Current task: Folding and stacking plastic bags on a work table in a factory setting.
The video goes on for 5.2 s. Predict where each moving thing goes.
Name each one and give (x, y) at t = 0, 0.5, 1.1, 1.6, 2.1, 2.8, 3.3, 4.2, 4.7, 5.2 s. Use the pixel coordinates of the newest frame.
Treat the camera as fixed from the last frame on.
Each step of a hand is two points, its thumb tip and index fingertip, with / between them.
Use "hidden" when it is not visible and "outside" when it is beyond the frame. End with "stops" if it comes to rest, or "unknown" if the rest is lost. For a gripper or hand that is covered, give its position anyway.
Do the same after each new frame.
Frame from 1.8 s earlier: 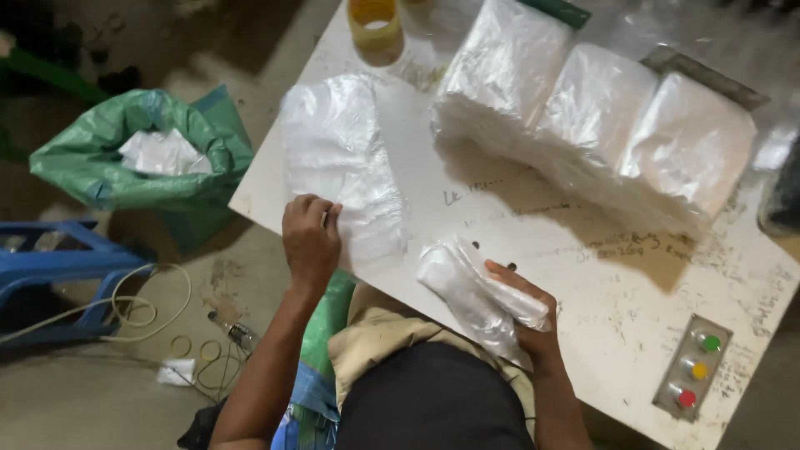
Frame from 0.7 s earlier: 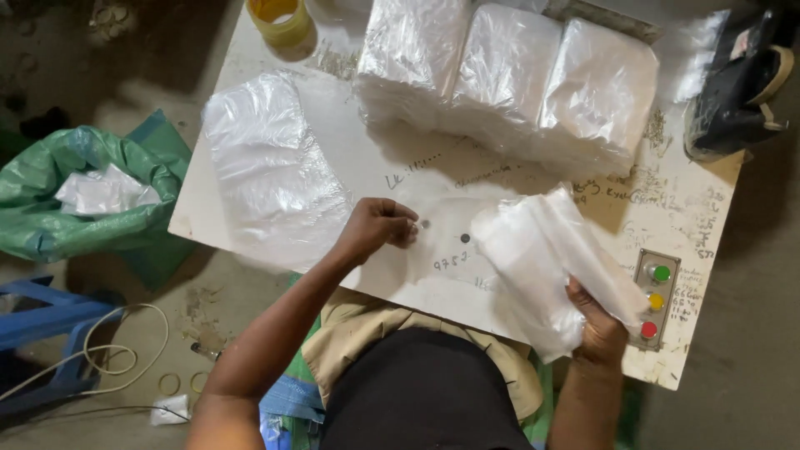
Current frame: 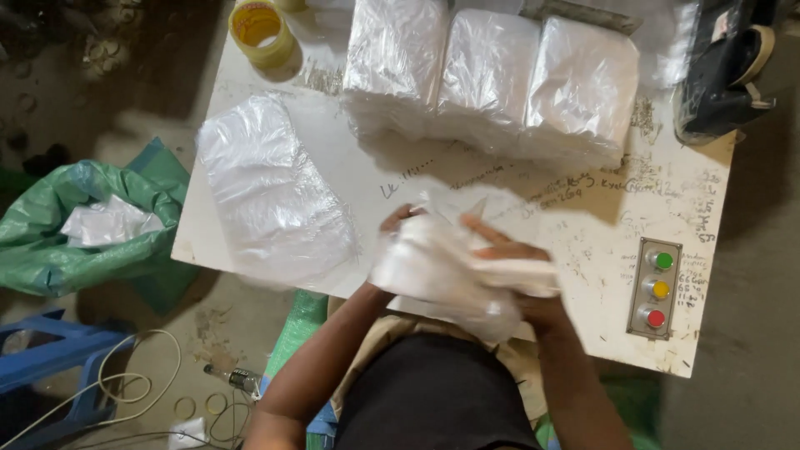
bundle of clear plastic bags: (456, 269) (489, 245) (470, 199) (441, 247) (449, 237) (453, 284) (441, 295) (430, 217) (447, 229) (512, 151)
single clear plastic bag: (444, 238) (476, 226) (477, 210) (458, 251) (459, 236) (457, 271) (441, 294) (431, 217) (447, 228) (512, 150)
left hand: (426, 225)/(421, 217) (433, 219)/(454, 206) (504, 282)/(506, 278) (496, 300)/(496, 256) (409, 255)/(413, 204) (459, 258)/(457, 218) (453, 257)/(436, 248) (447, 236)/(438, 231) (483, 246)/(482, 248) (454, 182)/(449, 135)
right hand: (488, 254)/(491, 233) (479, 265)/(482, 238) (498, 230)/(501, 221) (514, 242)/(512, 218) (419, 248)/(437, 190) (473, 246)/(476, 231) (458, 259)/(473, 265) (756, 115)/(743, 130) (487, 232)/(494, 255) (496, 169)/(524, 122)

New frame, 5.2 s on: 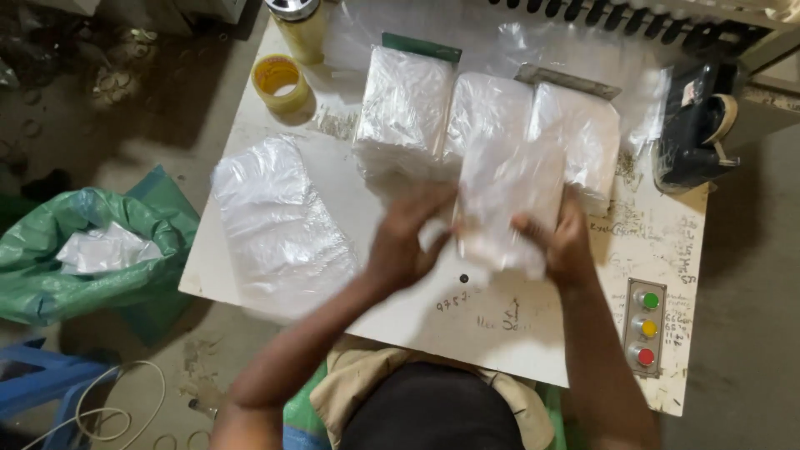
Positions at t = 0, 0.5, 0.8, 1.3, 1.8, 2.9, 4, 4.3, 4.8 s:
bundle of clear plastic bags: (510, 202) (484, 119) stops
single clear plastic bag: (510, 202) (484, 119) hidden hidden hidden hidden hidden hidden hidden
bundle of clear plastic bags: hidden hidden hidden hidden hidden hidden (310, 15) (286, 157) (449, 301)
bundle of clear plastic bags: hidden hidden hidden hidden hidden hidden (629, 103) (623, 188) (612, 246)
left hand: (460, 233)/(456, 191) (435, 121)/(430, 90) (334, 103)/(328, 97) (328, 57)/(328, 73) (321, 56)/(330, 61) (313, 45)/(334, 90) (327, 40)/(304, 32) (287, 183)/(266, 163) (403, 227)/(423, 250)
right hand: (496, 219)/(520, 177) (457, 134)/(464, 104) (654, 127)/(651, 112) (618, 202)/(622, 199) (621, 199)/(625, 196) (655, 153)/(649, 159) (635, 143)/(662, 134) (616, 258)/(601, 232) (532, 267)/(477, 266)

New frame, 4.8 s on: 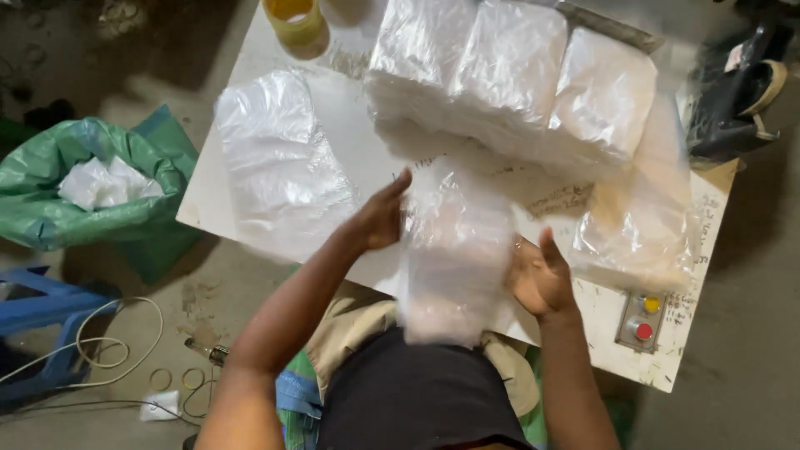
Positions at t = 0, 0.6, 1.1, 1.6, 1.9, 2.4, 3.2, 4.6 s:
bundle of clear plastic bags: (456, 256) (473, 242) (458, 235) (460, 244) (473, 251) (551, 261) (535, 260) (436, 194)
single clear plastic bag: hidden hidden hidden hidden (278, 165) (393, 179) (449, 249) (450, 200)
left hand: (416, 174)/(434, 204) (450, 239)/(459, 234) (439, 212)/(434, 195) (447, 223)/(441, 214) (343, 207)/(329, 196) (415, 205)/(420, 195) (434, 228)/(429, 232) (483, 289)/(489, 286)
right hand: (547, 228)/(489, 225) (494, 257)/(486, 249) (456, 264)/(457, 225) (459, 257)/(460, 241) (466, 261)/(469, 247) (542, 287)/(543, 267) (513, 292)/(527, 250) (467, 193)/(440, 219)

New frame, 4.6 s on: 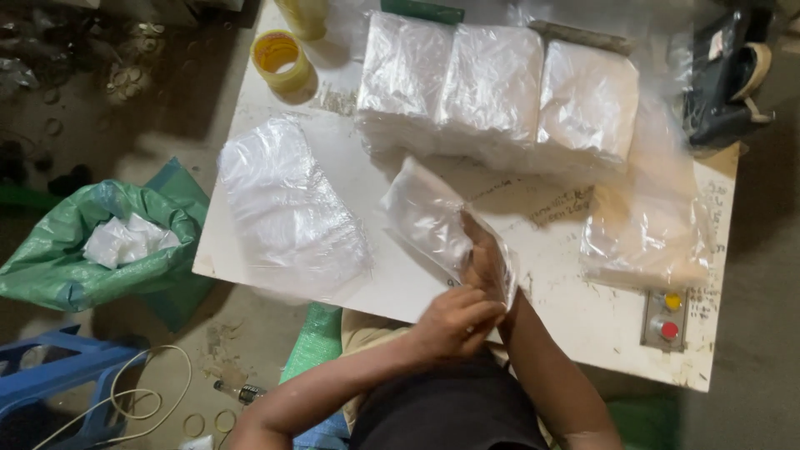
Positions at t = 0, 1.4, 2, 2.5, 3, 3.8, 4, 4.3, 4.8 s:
bundle of clear plastic bags: (435, 222) (452, 270) (459, 255) (478, 220) stops
bundle of clear plastic bags: (648, 206) (648, 206) (627, 223) (569, 300) (504, 341) (474, 369) (492, 259) (467, 217) (470, 215)
single clear plastic bag: (448, 231) (471, 278) (488, 264) (498, 224) stops
left hand: (493, 311)/(499, 308) (363, 19)/(356, 5) (452, 290)/(453, 281) (519, 227)/(527, 247) (457, 373)/(466, 386) (406, 285)/(474, 328) (464, 287)/(455, 254) (447, 233)/(429, 205) (462, 218)/(460, 185)
right hand: (467, 214)/(444, 242) (532, 289)/(524, 267) (631, 199)/(660, 188) (594, 278)/(598, 256) (582, 363)/(573, 326) (496, 373)/(482, 338) (501, 279)/(507, 276) (474, 254)/(491, 231) (424, 223)/(429, 189)

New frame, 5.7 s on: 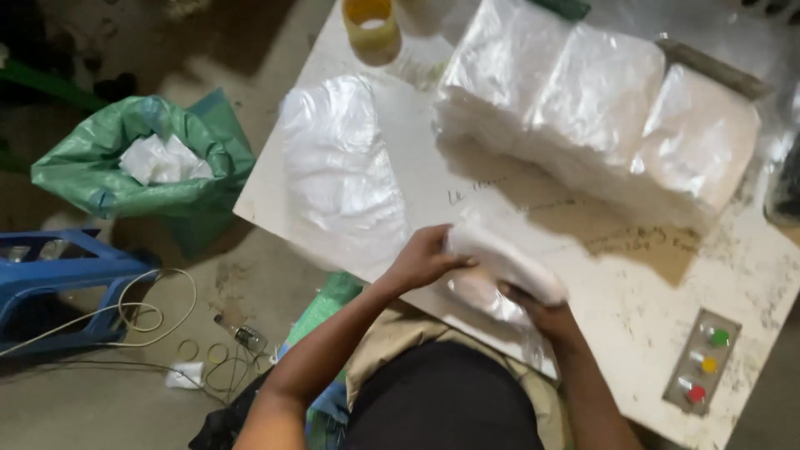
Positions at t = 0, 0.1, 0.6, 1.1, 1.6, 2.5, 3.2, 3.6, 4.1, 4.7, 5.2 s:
bundle of clear plastic bags: (488, 306) (486, 294) (543, 308) (616, 284) (578, 320) (576, 310) (563, 276) (540, 255) (518, 263) (561, 267) (514, 297)
bundle of clear plastic bags: (506, 262) (519, 274) (574, 290) (570, 316) (582, 317) (612, 304) (577, 269) (533, 244) (501, 256) (544, 266) (503, 295)
single clear plastic bag: (500, 319) (496, 306) (548, 324) (639, 282) hidden hidden hidden hidden hidden hidden hidden
single clear plastic bag: hidden hidden (405, 205) (516, 254) (512, 244) (527, 266) (545, 236) (516, 239) (520, 271) (556, 271) (507, 276)
left hand: (471, 258)/(469, 228) (416, 243)/(414, 221) (448, 234)/(449, 233) (502, 248)/(503, 234) (495, 249)/(488, 225) (496, 243)/(492, 239) (521, 271)/(547, 263) (574, 316)/(576, 315) (573, 368)/(579, 341) (508, 269)/(524, 235) (494, 285)/(491, 275)
right hand: (496, 294)/(505, 263) (508, 298)/(516, 266) (571, 306)/(602, 290) (571, 347)/(586, 307) (578, 337)/(584, 305) (602, 323)/(614, 303) (550, 303)/(564, 278) (559, 284)/(559, 274) (568, 252)/(552, 237) (458, 244)/(496, 200) (508, 287)/(506, 267)

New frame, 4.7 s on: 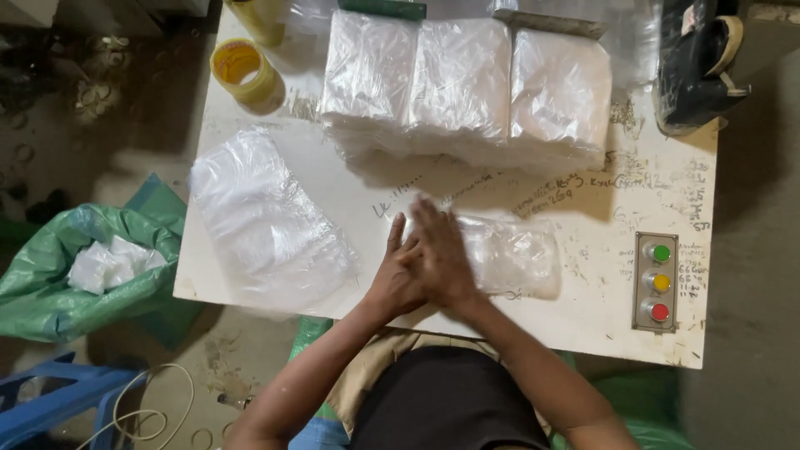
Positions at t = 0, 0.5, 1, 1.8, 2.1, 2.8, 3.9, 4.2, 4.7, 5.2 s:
bundle of clear plastic bags: (475, 254) (455, 292) (468, 316) (422, 249) (430, 250) (468, 255) hidden hidden hidden hidden
bundle of clear plastic bags: (475, 254) (455, 292) (468, 316) (420, 250) (428, 251) (468, 255) (376, 64) (370, 68) stops
single clear plastic bag: (488, 254) (453, 272) (468, 316) (420, 250) (428, 251) (468, 255) (376, 64) (370, 68) stops
left hand: (444, 267)/(449, 230) (442, 285)/(438, 276) (470, 283)/(454, 266) (416, 272)/(409, 259) (442, 274)/(433, 266) (493, 272)/(487, 276) (377, 48)/(363, 2) (352, 38)/(334, 4) (288, 86)/(300, 98) outside/(327, 9)
right hand: (388, 262)/(409, 208) (457, 282)/(447, 265) (476, 278)/(477, 258) outside/(761, 85) (738, 81)/(744, 83) (491, 262)/(494, 281) (459, 263)/(458, 252) (506, 237)/(504, 229) (590, 199)/(606, 184) (592, 35)/(624, 27)

